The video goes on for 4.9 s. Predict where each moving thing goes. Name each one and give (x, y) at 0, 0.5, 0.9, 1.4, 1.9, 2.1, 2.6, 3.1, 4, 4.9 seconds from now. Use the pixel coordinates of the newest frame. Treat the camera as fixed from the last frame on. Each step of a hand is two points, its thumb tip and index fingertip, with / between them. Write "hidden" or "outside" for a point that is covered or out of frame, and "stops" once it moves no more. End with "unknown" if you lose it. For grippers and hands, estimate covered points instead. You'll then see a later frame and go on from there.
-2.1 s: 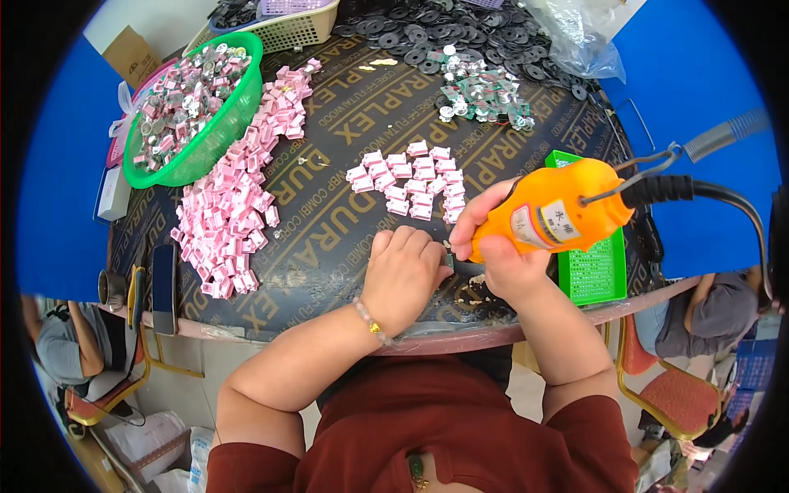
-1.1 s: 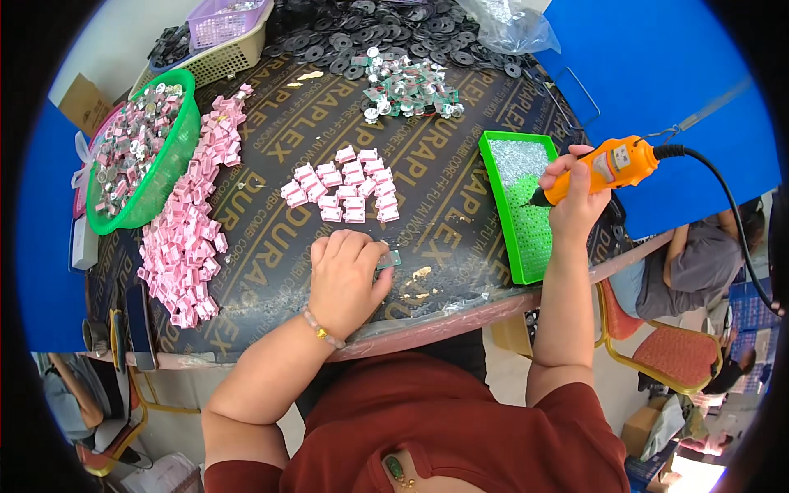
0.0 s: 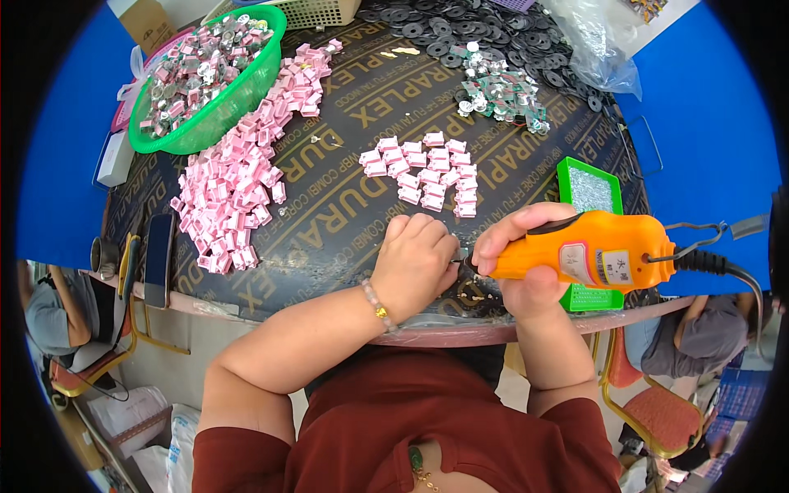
orange electric screwdriver: (579, 253) (565, 249) (670, 304) (656, 290) (659, 291) (664, 301) (683, 277) (670, 261) (674, 285) (629, 228)
small green circuit board with metal disc: hidden hidden hidden hidden (508, 89) (497, 256) (457, 287) (435, 280) (418, 221) (421, 225)
left hand: (451, 269)/(452, 253) (456, 264)/(452, 257) (262, 58)/(257, 51) (419, 116)/(416, 109) (503, 106)/(494, 90) (466, 248)/(475, 233) (441, 304)/(462, 297) (428, 285)/(424, 274) (405, 235)/(406, 227) (413, 233)/(420, 218)
right hand: (538, 279)/(524, 214) (515, 269)/(507, 223) (673, 330)/(661, 250) (654, 306)/(644, 250) (655, 308)/(646, 252) (664, 315)/(657, 259) (675, 273)/(670, 242) (659, 251)/(656, 232) (673, 288)/(666, 240) (600, 247)/(587, 176)

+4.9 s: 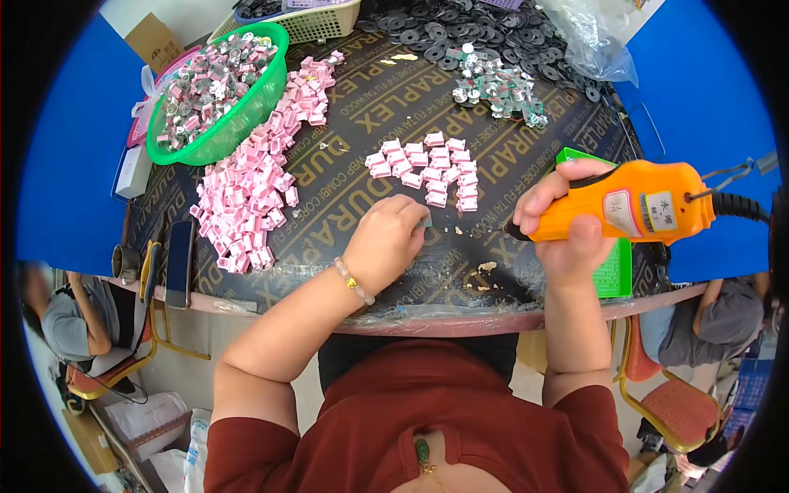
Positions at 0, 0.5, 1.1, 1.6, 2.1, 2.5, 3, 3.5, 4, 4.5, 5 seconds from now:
orange electric screwdriver: (614, 206) (570, 196) (544, 191) (537, 178) (666, 210) (665, 216) (678, 225) (569, 225) (561, 226) (562, 240) (562, 236)
small green circuit board with metal disc: (427, 221) (435, 242) (436, 241) (443, 241) (449, 242) stops
left hand: (420, 229)/(425, 214) (432, 251)/(435, 236) (432, 252)/(432, 238) (434, 254)/(436, 235) (440, 254)/(447, 235) stops
right hand: (584, 225)/(571, 161) (526, 221)/(514, 161) (497, 215)/(483, 173) (483, 206)/(475, 168) (647, 195)/(647, 186) (647, 201)/(647, 191) (666, 213)/(662, 195) (541, 251)/(513, 190) (533, 250)/(512, 191) (538, 276)/(512, 207) (536, 267)/(514, 197)

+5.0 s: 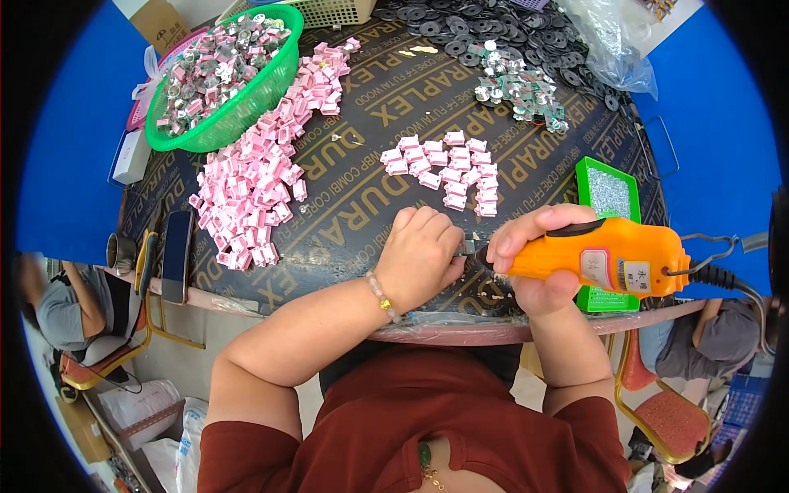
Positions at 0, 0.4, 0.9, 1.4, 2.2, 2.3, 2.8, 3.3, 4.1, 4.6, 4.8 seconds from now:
orange electric screwdriver: (595, 258) (592, 256) (591, 257) (581, 270) (567, 234) (612, 245) (684, 294) (680, 290) (691, 305) (687, 295) (692, 296)
small green circuit board with metal disc: hidden hidden hidden hidden hidden hidden hidden (573, 108) (464, 283) (397, 166) (395, 171)
left hand: (456, 260)/(459, 243) (457, 260)/(458, 243) (457, 260)/(458, 244) (458, 261)/(457, 248) (458, 259)/(455, 248) (451, 257)/(451, 244) (379, 53)/(377, 35) (540, 115)/(535, 102) (454, 286)/(459, 278) (397, 175)/(396, 158) (394, 175)/(394, 164)
right hand: (569, 289)/(547, 211) (566, 290)/(538, 217) (565, 289)/(541, 217) (539, 297)/(527, 223) (523, 260)/(513, 200) (586, 276)/(560, 192) (687, 307)/(679, 250) (674, 305)/(667, 250) (691, 318)/(686, 264) (688, 305)/(681, 253) (691, 304)/(685, 252)

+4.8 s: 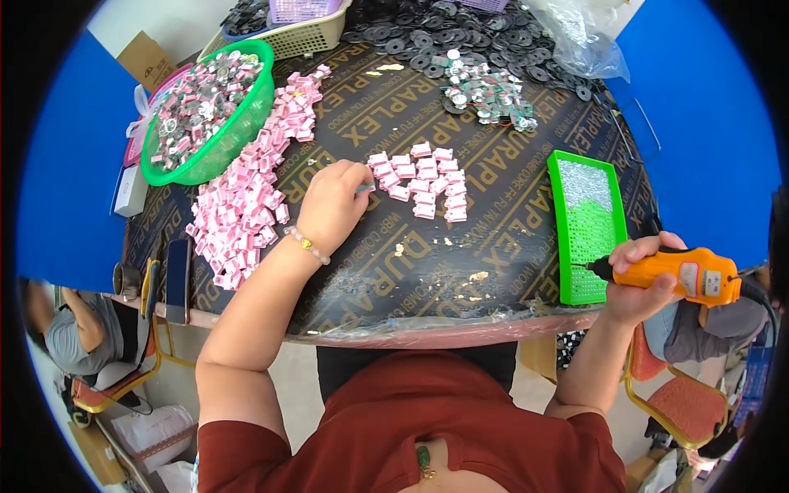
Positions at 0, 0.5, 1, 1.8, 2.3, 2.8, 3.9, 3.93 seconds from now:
orange electric screwdriver: (676, 274) (664, 232) (660, 229) (566, 218) (551, 218) (540, 218) (657, 214) (657, 215)
small green circuit board with metal disc: (366, 187) (432, 257) stops
left hand: (366, 192)/(364, 181) (430, 264)/(436, 249) (427, 269)/(429, 256) (431, 270)/(435, 255) (433, 269)/(436, 252) (434, 272)/(434, 257) (433, 274)/(438, 246) (433, 274)/(438, 246)
right hand: (673, 283)/(664, 230) (650, 227)/(646, 202) (645, 225)/(641, 201) (519, 247)/(510, 179) (509, 246)/(500, 182) (494, 243)/(486, 193) (634, 200)/(636, 190) (635, 201)/(637, 190)

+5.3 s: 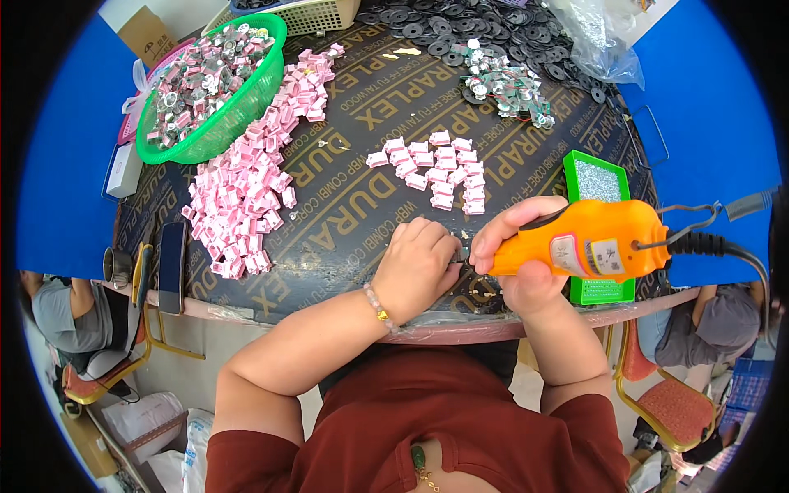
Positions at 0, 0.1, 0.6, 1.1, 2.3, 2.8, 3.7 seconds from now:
orange electric screwdriver: (576, 244) (571, 253) (576, 255) (554, 239) (654, 280) (672, 286) (680, 284)
small green circuit board with metal disc: hidden hidden hidden hidden hidden (542, 206) (454, 29)
left hand: (454, 268)/(455, 251) (453, 268)/(454, 251) (453, 269)/(453, 251) (459, 264)/(455, 254) (483, 106)/(481, 94) (521, 169)/(513, 159) (442, 32)/(444, 27)
right hand: (535, 275)/(514, 212) (527, 284)/(510, 219) (534, 285)/(516, 225) (524, 264)/(507, 206) (646, 302)/(631, 238) (667, 304)/(658, 246) (672, 296)/(665, 247)

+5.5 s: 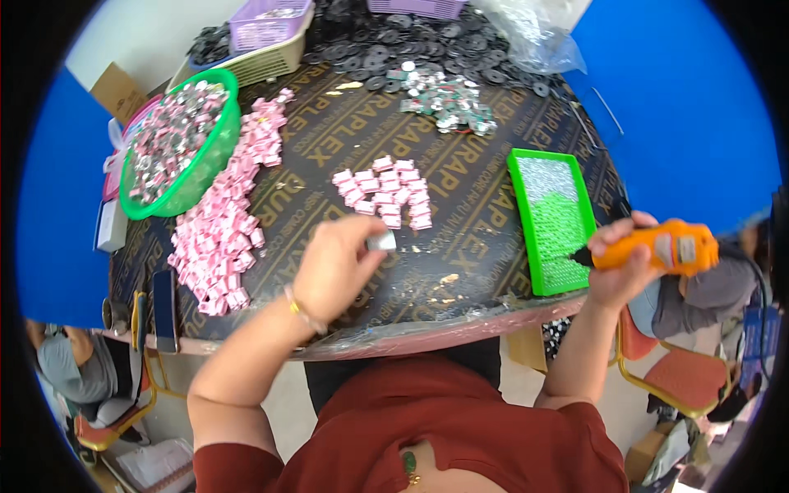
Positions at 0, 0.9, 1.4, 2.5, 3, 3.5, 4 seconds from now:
orange electric screwdriver: (655, 249) (629, 208) (623, 243) (519, 222) (504, 219) (627, 193) (626, 199)
small green circuit board with metal disc: (382, 242) (416, 270) (419, 271) stops
left hand: (382, 254)/(381, 234) (414, 282)/(412, 266) (415, 282)/(416, 266) (415, 283)/(418, 265) (418, 283)/(414, 270) (420, 286)/(422, 267) (418, 285)/(422, 262)
right hand: (643, 250)/(638, 213) (605, 199)/(606, 185) (628, 264)/(597, 192) (477, 254)/(470, 196) (446, 247)/(448, 211) (600, 183)/(601, 173) (603, 190)/(603, 177)

